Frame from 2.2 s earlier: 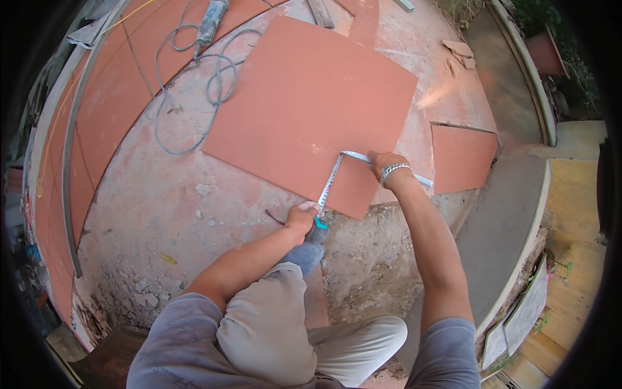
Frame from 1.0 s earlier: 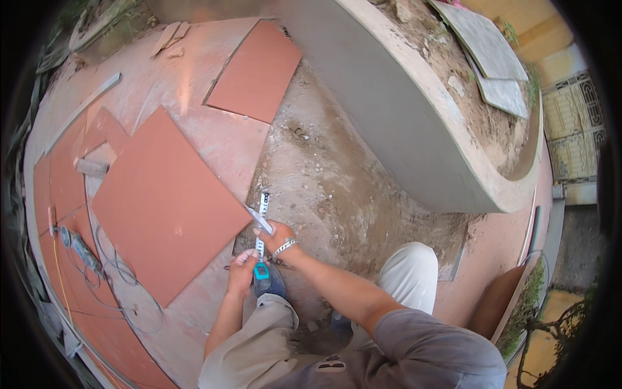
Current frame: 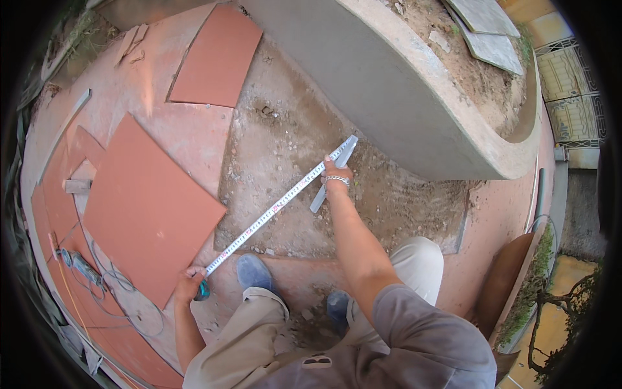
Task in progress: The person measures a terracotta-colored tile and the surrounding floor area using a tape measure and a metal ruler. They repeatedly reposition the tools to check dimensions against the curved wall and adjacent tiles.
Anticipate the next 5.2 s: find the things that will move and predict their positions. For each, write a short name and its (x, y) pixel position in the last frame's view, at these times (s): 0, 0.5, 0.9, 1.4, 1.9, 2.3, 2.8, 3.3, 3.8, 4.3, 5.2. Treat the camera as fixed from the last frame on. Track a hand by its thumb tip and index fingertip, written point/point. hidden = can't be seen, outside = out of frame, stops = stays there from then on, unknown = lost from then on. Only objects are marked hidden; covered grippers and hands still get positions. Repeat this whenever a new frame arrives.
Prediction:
teal tape measure: (201, 290) (211, 282) (212, 281) (221, 276) (225, 277) (228, 277) (227, 277) (227, 275) (228, 274) stops
left hand: (204, 272)/(206, 276) (212, 262)/(213, 262) (213, 263)/(210, 264) (213, 257)/(209, 260) (217, 258)/(213, 263) (218, 257)/(213, 260) (217, 257)/(214, 260) (217, 255)/(213, 259) (218, 252)/(213, 256) (220, 252)/(216, 256) (222, 251)/(219, 253)

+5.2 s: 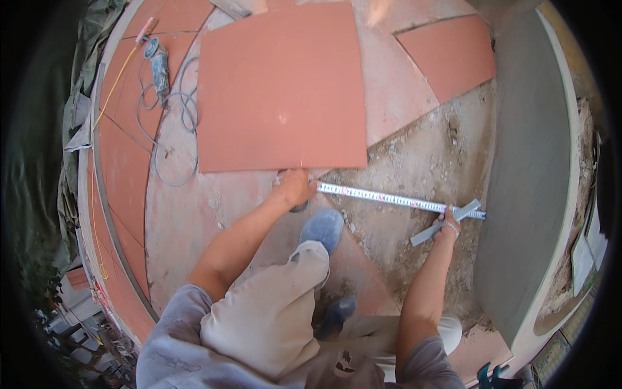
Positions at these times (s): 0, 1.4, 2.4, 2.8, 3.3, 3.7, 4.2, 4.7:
teal tape measure: (299, 203) (97, 238) (164, 148) (157, 133) (181, 47) (185, 43) stops
short metal ruler: (445, 223) (405, 148) (384, 152) (373, 164) (348, 147) (338, 151) (326, 149) (352, 130)
left hand: (316, 185)/(308, 183) (102, 200)/(102, 199) (185, 131)/(185, 129) (170, 116)/(169, 117) (199, 40)/(200, 39) (202, 42)/(206, 38) (203, 36)/(202, 37) (201, 35)/(202, 36)
right hand: (448, 204)/(448, 208) (419, 124)/(413, 130) (382, 127)/(385, 132) (373, 141)/(372, 148) (351, 125)/(356, 130) (341, 131)/(346, 136) (322, 130)/(329, 133) (334, 136)/(342, 135)

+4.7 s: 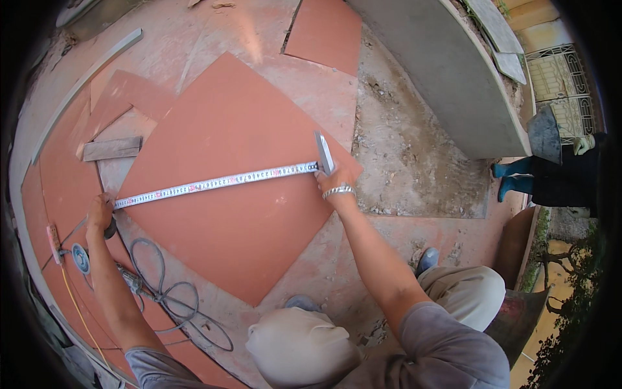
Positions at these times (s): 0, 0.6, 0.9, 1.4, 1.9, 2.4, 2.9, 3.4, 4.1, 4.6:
teal tape measure: (110, 227) (110, 227) (110, 227) (110, 228) (110, 227) (110, 229) (111, 228) (112, 228) (158, 314) (286, 259)
short metal ruler: (326, 157) (321, 141) (314, 139) (315, 152) (315, 141) (312, 128) (308, 121) (311, 140) (353, 118) (303, 117)
left hand: (110, 202)/(110, 203) (110, 203)/(112, 203) (110, 203)/(112, 203) (111, 202)/(112, 203) (110, 202)/(112, 202) (111, 203)/(114, 202) (112, 201)/(114, 201) (110, 202)/(111, 202) (166, 291)/(169, 294) (282, 226)/(287, 228)
right hand: (318, 173)/(322, 167) (314, 160)/(318, 155) (316, 156)/(320, 149) (317, 165)/(322, 161) (316, 156)/(320, 149) (314, 146)/(319, 136) (314, 140)/(316, 129) (319, 156)/(322, 149) (349, 136)/(348, 126) (306, 136)/(303, 129)

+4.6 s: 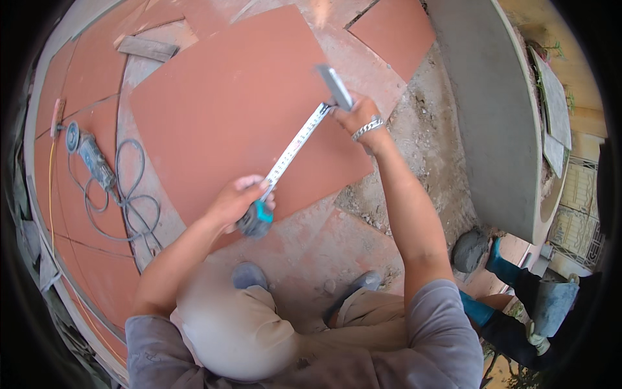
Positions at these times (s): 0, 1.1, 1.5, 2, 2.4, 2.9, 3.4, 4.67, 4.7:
teal tape measure: (256, 219) (342, 235) (352, 230) (353, 225) (359, 211) stops
short metal ruler: (338, 90) (355, 133) (348, 129) (347, 129) (346, 129) (345, 127) (341, 120) (344, 116) (344, 116)
dark marking pencil: hidden (305, 215) (313, 215) (315, 215) (315, 215) (315, 217) (316, 217) (322, 222) (322, 222)
left hand: (268, 183)/(272, 189) (341, 208)/(346, 211) (350, 205)/(357, 207) (349, 200)/(356, 201) (347, 191)/(354, 192) (347, 189)/(354, 191) (349, 189)/(355, 188) (354, 191)/(359, 188) (354, 190)/(359, 187)
right hand: (333, 109)/(333, 102) (337, 133)/(338, 128) (331, 132)/(333, 126) (330, 132)/(331, 126) (331, 131)/(332, 126) (331, 131)/(331, 126) (330, 133)/(334, 128) (334, 133)/(340, 129) (334, 133)/(340, 129)

